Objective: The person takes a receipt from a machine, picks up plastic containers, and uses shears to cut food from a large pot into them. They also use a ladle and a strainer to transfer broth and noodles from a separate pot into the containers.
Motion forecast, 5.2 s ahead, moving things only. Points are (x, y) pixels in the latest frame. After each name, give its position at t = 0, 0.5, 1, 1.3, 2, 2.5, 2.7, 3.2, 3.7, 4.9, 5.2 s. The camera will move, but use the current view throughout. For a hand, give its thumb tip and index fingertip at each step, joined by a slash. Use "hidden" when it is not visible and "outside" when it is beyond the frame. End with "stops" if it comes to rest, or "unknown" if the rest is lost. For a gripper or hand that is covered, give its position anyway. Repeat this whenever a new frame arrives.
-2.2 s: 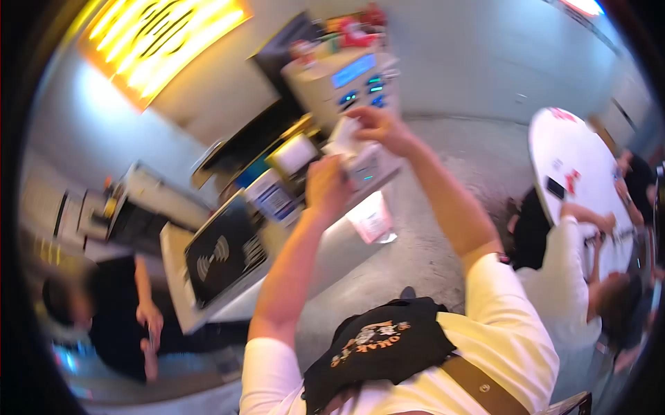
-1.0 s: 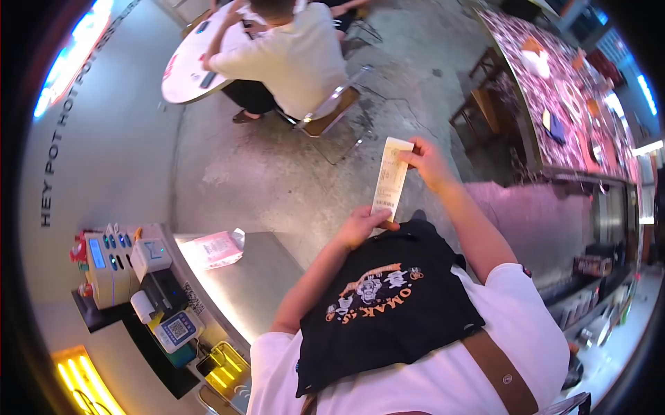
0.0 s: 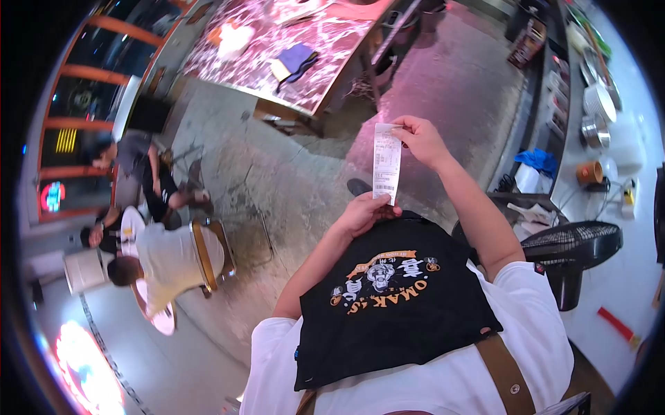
white paper receipt: (387, 163) (389, 81) (338, 41) (315, 39) (327, 43) stops
flat metal knife: hidden outside outside (287, 1) (294, 22) (298, 30) stops
small steel bowl: outside outside outside outside outside outside outside outside (331, 14) (317, 14) (317, 14)
left hand: (386, 195)/(395, 199) (388, 84)/(396, 89) (332, 56)/(333, 61) (326, 44)/(331, 44) (334, 44)/(340, 44) (350, 60)/(356, 62) (363, 82)/(369, 84) (373, 105)/(378, 109) (368, 114)/(375, 120) (451, 54)/(451, 61) (453, 52)/(452, 58)
right hand: (393, 132)/(387, 128) (402, 60)/(399, 60) (345, 30)/(343, 32) (312, 6)/(306, 8) (305, 30)/(302, 33) (381, 25)/(380, 27) (385, 11)/(387, 14) outside (346, 14)/(344, 17) unknown

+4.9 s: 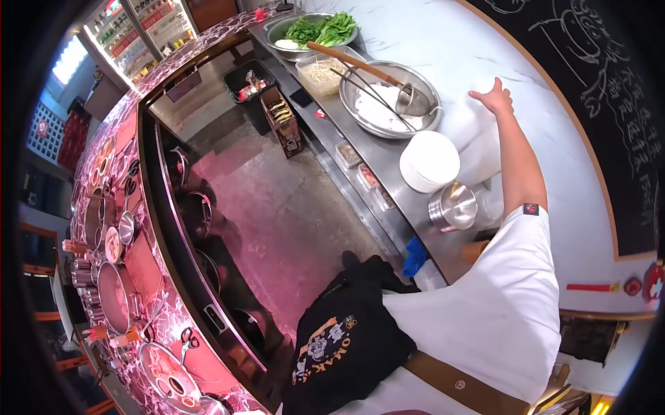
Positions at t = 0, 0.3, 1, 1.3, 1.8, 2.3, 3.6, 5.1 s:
clear plastic container: (481, 102) (477, 101) (485, 94) (491, 92) (293, 190) (212, 342) (177, 355) (195, 384)
clear plastic container: (477, 109) (472, 108) (480, 100) (486, 99) (298, 195) (220, 338) (182, 355) (176, 353)
black-handled shears: (182, 347) (182, 347) (182, 347) (182, 347) (182, 347) (182, 347) (159, 317) (156, 332)
left hand: (287, 321)/(294, 323) (284, 314)/(290, 315) (284, 305)/(289, 307) (282, 293)/(285, 296) (266, 257)/(268, 254) (216, 355)/(216, 351) (175, 366)/(173, 371) (211, 383)/(215, 385)
right hand: (469, 95)/(498, 80) (471, 95)/(493, 83) (478, 87)/(496, 75) (484, 86)/(503, 73) (296, 177)/(285, 165) (189, 346)/(189, 343) (161, 313)/(159, 309) (167, 339)/(163, 331)

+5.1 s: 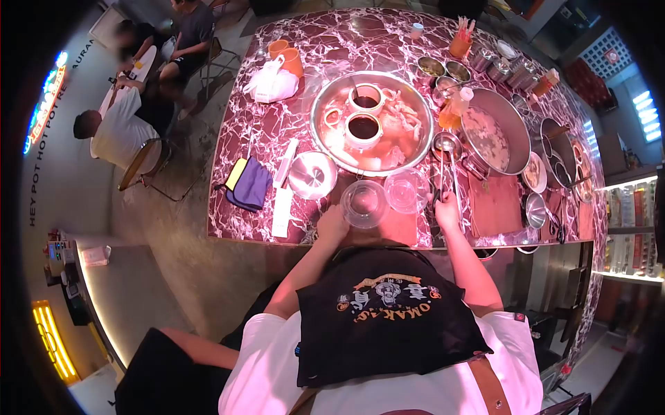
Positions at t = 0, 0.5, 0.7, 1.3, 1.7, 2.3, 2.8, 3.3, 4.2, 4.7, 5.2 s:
black-handled shears: (442, 185) (435, 193) (432, 195) (481, 208) (555, 206) (549, 201) (548, 196) (545, 202) (577, 184) (556, 200) (546, 207)
thin metal skewer: (348, 192) (344, 203) (350, 195) (340, 190) (324, 198) (310, 242) (492, 168) (571, 133) (581, 140) (544, 122) (514, 131)
cylindrical metal strainer basket: (547, 147) (547, 147) (547, 147) (547, 147) (547, 147) (547, 147) (547, 147) (547, 147) (571, 148) (523, 137) (495, 150)
left hand: (348, 214)/(342, 212) (336, 224)/(339, 224) (334, 215)/(336, 213) (329, 210)/(331, 204) (320, 215)/(321, 213) (318, 261)/(320, 264) (474, 148)/(473, 145) (567, 138)/(561, 127) (579, 141)/(577, 137) (536, 129)/(534, 124) (507, 141)/(505, 137)
right hand: (427, 195)/(438, 198) (429, 205)/(434, 203) (427, 205)/(432, 203) (478, 224)/(487, 217) (556, 219)/(562, 212) (550, 217)/(554, 211) (549, 211)/(553, 203) (545, 218)/(549, 210) (575, 202)/(581, 193) (559, 214)/(562, 207) (547, 218)/(547, 211)

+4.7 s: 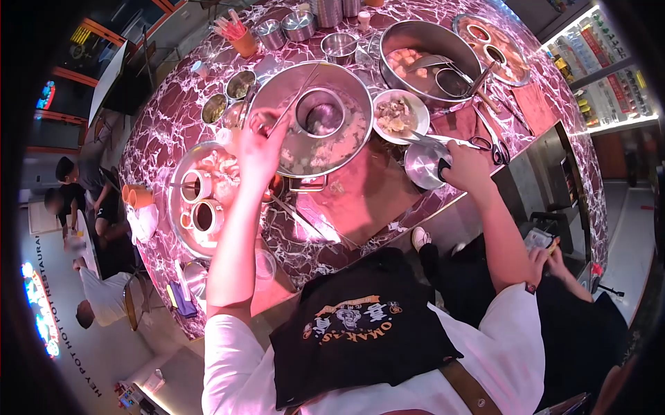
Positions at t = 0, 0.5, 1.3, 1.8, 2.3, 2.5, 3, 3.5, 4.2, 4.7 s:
black-handled shears: (436, 148) (433, 158) (441, 149) (429, 140) (425, 142) (435, 145) (364, 155) (422, 129) (435, 136) (432, 137)
thin metal skewer: (297, 94) (279, 139) (281, 146) (285, 141) (285, 141) (289, 136) (291, 147) (282, 149) stops
cylindrical metal strainer basket: (320, 113) (306, 152) stops
left hand: (286, 121)/(279, 118) (275, 164)/(269, 162) stops
right hand: (452, 165)/(453, 150) (442, 173)/(439, 161) (454, 160)/(447, 150) (447, 163)/(452, 142) (440, 166)/(439, 150) (445, 166)/(443, 153) (386, 175)/(381, 152) (430, 145)/(434, 130) (447, 157)/(452, 140) (441, 157)/(446, 141)

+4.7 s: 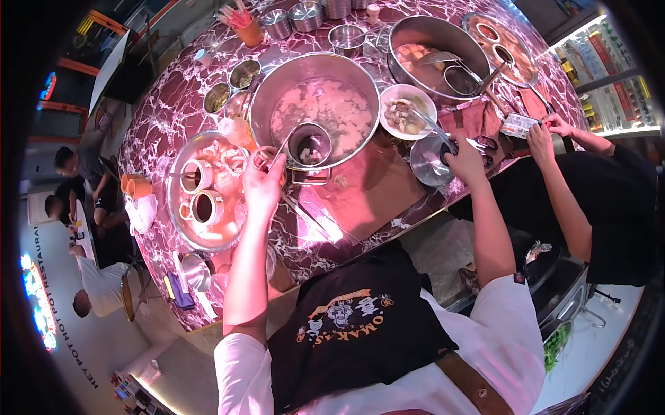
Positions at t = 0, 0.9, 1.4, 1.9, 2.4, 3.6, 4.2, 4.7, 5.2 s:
black-handled shears: (439, 134) (433, 135) (429, 132) (416, 130) (417, 129) (432, 136) (430, 134) (443, 135) (441, 134)
right hand: (448, 155)/(453, 139) (439, 157)/(447, 140) (427, 145)/(437, 139) (417, 150)/(428, 136) (423, 154)/(429, 136) (439, 152)/(439, 144) (436, 151)/(445, 137) (450, 160)/(458, 146) (455, 162)/(455, 140)

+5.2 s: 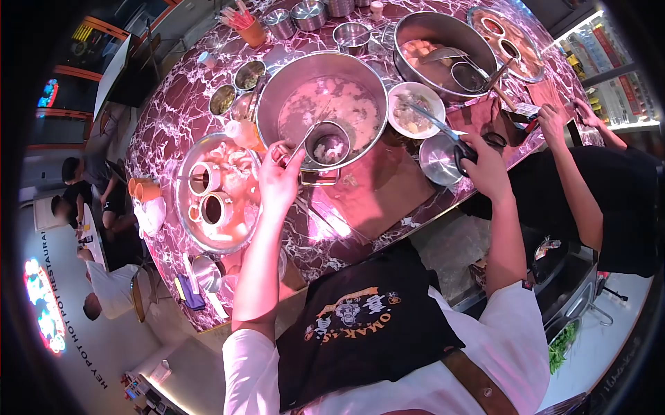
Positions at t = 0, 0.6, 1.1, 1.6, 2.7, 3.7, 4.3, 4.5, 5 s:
black-handled shears: (450, 133) (440, 135) (439, 135) (400, 149) (420, 137) (445, 131) (431, 130) (390, 142) (439, 119)
right hand: (464, 161)/(464, 139) (451, 153)/(454, 137) (449, 161)/(449, 141) (419, 171)/(417, 151) (438, 163)/(433, 143) (456, 154)/(455, 136) (449, 156)/(440, 133) (419, 165)/(412, 141) (450, 138)/(453, 123)

